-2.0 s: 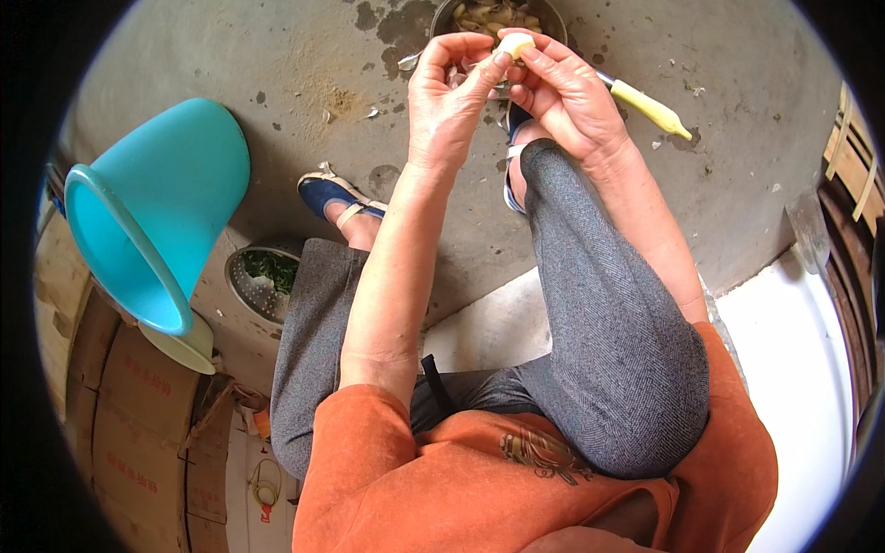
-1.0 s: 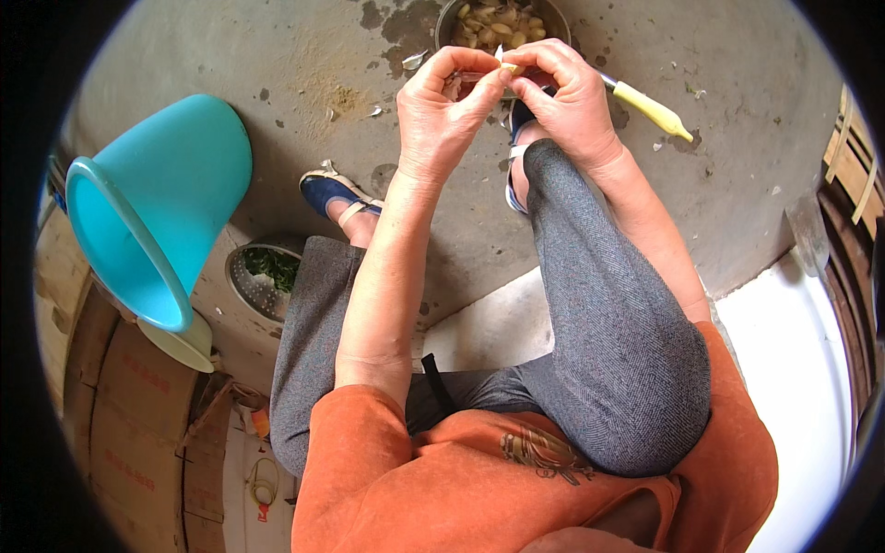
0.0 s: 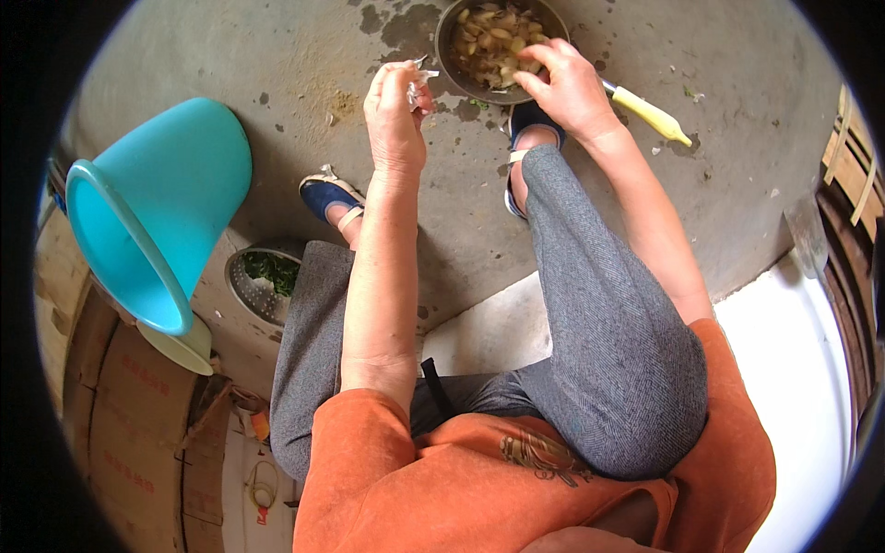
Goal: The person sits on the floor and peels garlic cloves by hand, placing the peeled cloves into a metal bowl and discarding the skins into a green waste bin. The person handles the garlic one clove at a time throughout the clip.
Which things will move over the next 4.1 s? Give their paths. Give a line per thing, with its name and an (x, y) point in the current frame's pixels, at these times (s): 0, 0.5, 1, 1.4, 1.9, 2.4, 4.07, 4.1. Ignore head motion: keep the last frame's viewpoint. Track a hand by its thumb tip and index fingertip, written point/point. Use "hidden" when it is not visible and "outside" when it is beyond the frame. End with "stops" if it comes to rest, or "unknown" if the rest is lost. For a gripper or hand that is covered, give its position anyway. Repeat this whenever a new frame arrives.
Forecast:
garlic clove: hidden hidden (508, 61) (512, 72) (518, 72) (519, 86) (515, 63) (515, 65)
bunch of garlic skins: (416, 83) (424, 87) (464, 80) (477, 89) (468, 92) hidden (470, 91) (470, 89)
left hand: (413, 69)/(417, 73) (456, 65)/(448, 71) (506, 73)/(499, 61) (503, 79)/(499, 65) (512, 80)/(511, 80) (503, 83)/(519, 93) (502, 77)/(506, 77) (504, 78)/(508, 77)
right hand: (523, 71)/(524, 55) (498, 39)/(499, 41) (520, 67)/(511, 52) (520, 67)/(510, 56) (524, 65)/(518, 65) (520, 68)/(512, 78) (518, 82)/(507, 47) (515, 84)/(502, 49)

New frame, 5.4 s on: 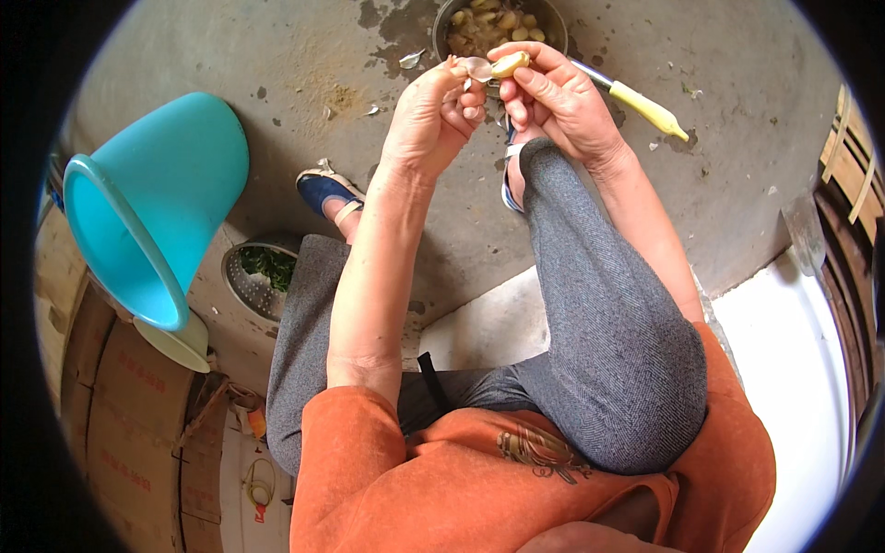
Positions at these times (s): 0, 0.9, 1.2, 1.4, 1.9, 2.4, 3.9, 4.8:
garlic clove: (509, 64) (503, 74) (502, 80) (508, 72) (516, 58) (506, 75) (522, 61) hidden
left hand: (457, 66)/(469, 69) (506, 81)/(500, 65) (494, 68)/(488, 68) (471, 56)/(474, 59) (504, 70)/(491, 55) (485, 67)/(477, 69) (444, 63)/(454, 56) (440, 68)/(445, 59)
right hand: (524, 69)/(495, 55) (506, 87)/(496, 69) (505, 93)/(496, 75) (510, 84)/(499, 62) (531, 64)/(518, 54) (513, 79)/(501, 62) (534, 64)/(521, 56) (516, 27)/(512, 19)

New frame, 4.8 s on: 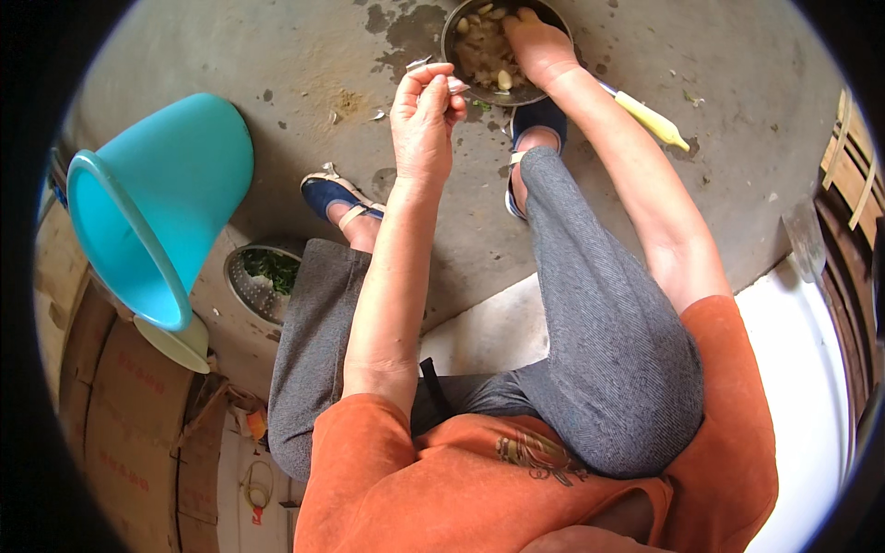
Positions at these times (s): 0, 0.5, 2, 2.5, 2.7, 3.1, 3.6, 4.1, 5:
garlic clove: hidden (509, 61) (530, 62) (518, 74) (513, 79) (526, 70) (517, 66) (510, 74) hidden
bunch of garlic skins: (455, 87) (465, 86) (456, 82) (467, 84) (467, 85) (477, 78) (473, 83) (464, 86) (453, 109)
left hand: (441, 76)/(447, 68) (500, 73)/(493, 55) (440, 61)/(451, 61) (512, 74)/(509, 68) (499, 75)/(499, 70) (458, 62)/(467, 62) (516, 82)/(503, 61) (499, 77)/(493, 68) (450, 68)/(450, 70)
right hand: (516, 35)/(512, 27) (514, 73)/(510, 51) (541, 70)/(518, 56) (522, 86)/(504, 67) (516, 87)/(500, 69) (535, 73)/(525, 57) (530, 72)/(514, 55) (527, 74)/(509, 61) outside

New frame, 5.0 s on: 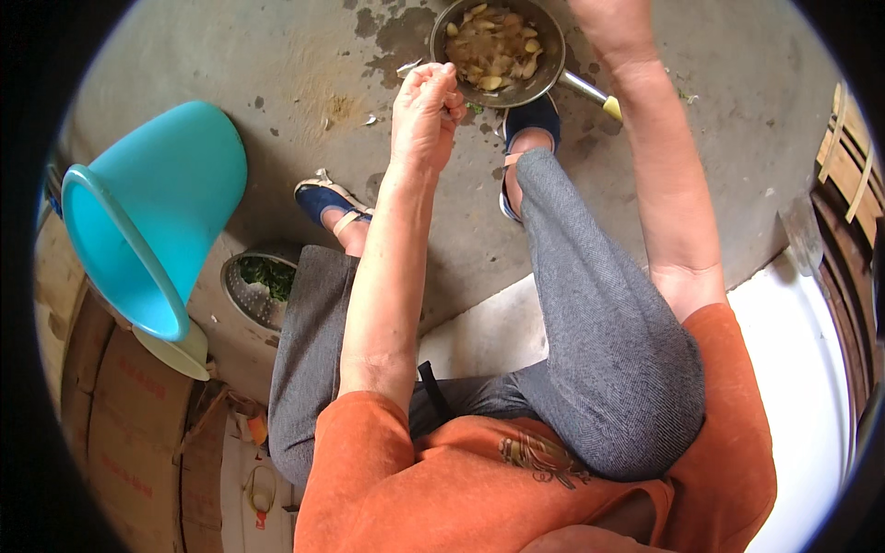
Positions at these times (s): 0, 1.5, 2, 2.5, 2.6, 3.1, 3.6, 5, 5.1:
garlic clove: hidden (503, 58) (518, 68) (513, 78) (514, 80) (509, 64) (506, 71) (500, 76) (479, 62)
bunch of garlic skins: (448, 111) (481, 97) hidden hidden hidden (470, 92) (451, 89) (480, 87) (474, 93)
left hand: (445, 69)/(445, 71) (485, 61)/(501, 65) (483, 69)/(484, 66) (496, 88)/(494, 85) (498, 87)/(494, 87) (461, 70)/(471, 73) (492, 74)/(493, 68) (473, 69)/(476, 68) (461, 70)/(469, 64)
right hand: outside (513, 75)/(501, 42) (514, 84)/(520, 68) (512, 97)/(514, 80) (512, 100)/(514, 83) (527, 68)/(512, 64) (513, 83)/(501, 71) (511, 78)/(499, 68) (521, 72)/(508, 61)

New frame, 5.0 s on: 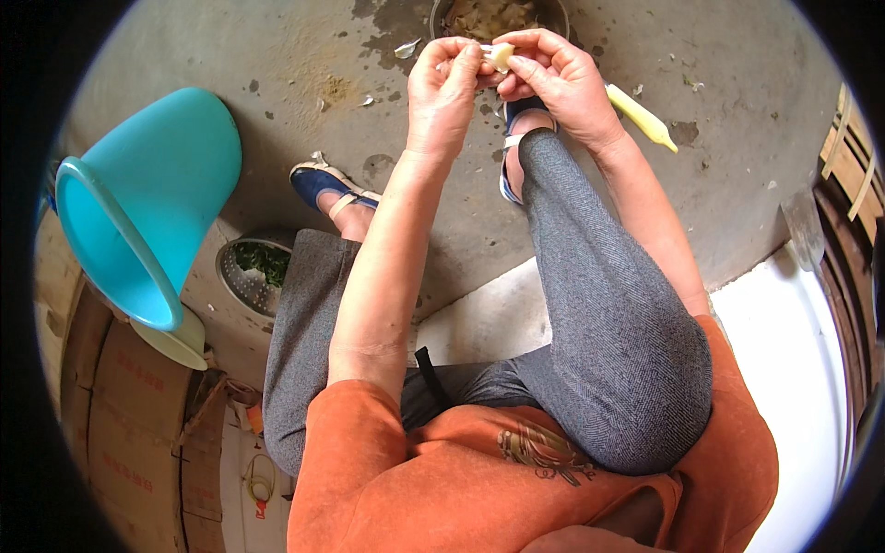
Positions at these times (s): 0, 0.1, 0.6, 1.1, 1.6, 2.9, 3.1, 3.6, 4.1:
garlic clove: (502, 55) (480, 40) (515, 46) (522, 43) (516, 55) (537, 26) outside hidden hidden
bunch of garlic skins: (481, 66) (475, 72) (486, 58) (479, 63) (475, 67) (466, 61) (460, 64) (449, 72) (439, 80)
left hand: (474, 48)/(477, 47) (461, 48)/(470, 43) (475, 46)/(479, 49) (520, 54)/(506, 39) (508, 53)/(506, 50) (452, 55)/(457, 52) (447, 53)/(460, 55) (414, 57)/(424, 74) (427, 58)/(438, 57)
right hand: (513, 56)/(500, 47) (524, 50)/(511, 40) (523, 53)/(510, 37) (547, 41)/(534, 33) (530, 49)/(507, 49) (551, 25)/(545, 17) outside (521, 22)/(515, 15) outside

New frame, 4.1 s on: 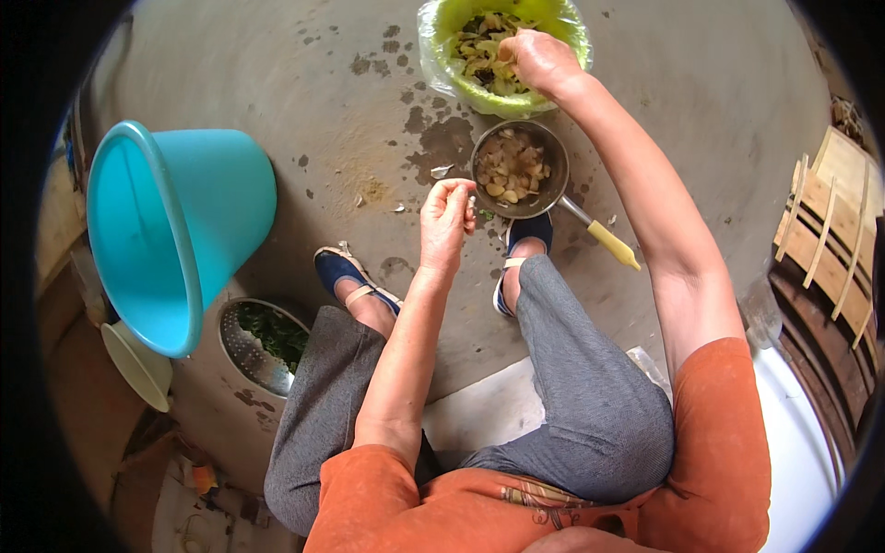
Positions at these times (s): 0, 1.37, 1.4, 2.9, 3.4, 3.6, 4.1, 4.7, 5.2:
garlic clove: hidden (544, 49) (544, 49) (563, 196) (584, 182) (586, 188) (547, 181) hidden hidden
bunch of garlic skins: (470, 205) (473, 187) (472, 188) hidden hidden hidden hidden hidden hidden
left hand: (465, 185)/(472, 186) (467, 171)/(475, 171) (468, 171)/(476, 171) (526, 22)/outside (542, 127)/(546, 120) outside (463, 146)/(465, 142) (517, 162)/(515, 154) (521, 162)/(521, 152)
right hand: (518, 61)/(506, 54) (557, 36)/(539, 46) (557, 36)/(537, 47) (555, 196)/(545, 193) (594, 179)/(571, 169) (593, 183)/(575, 172) (542, 184)/(539, 173) (548, 185)/(548, 172) (541, 180)/(538, 166)

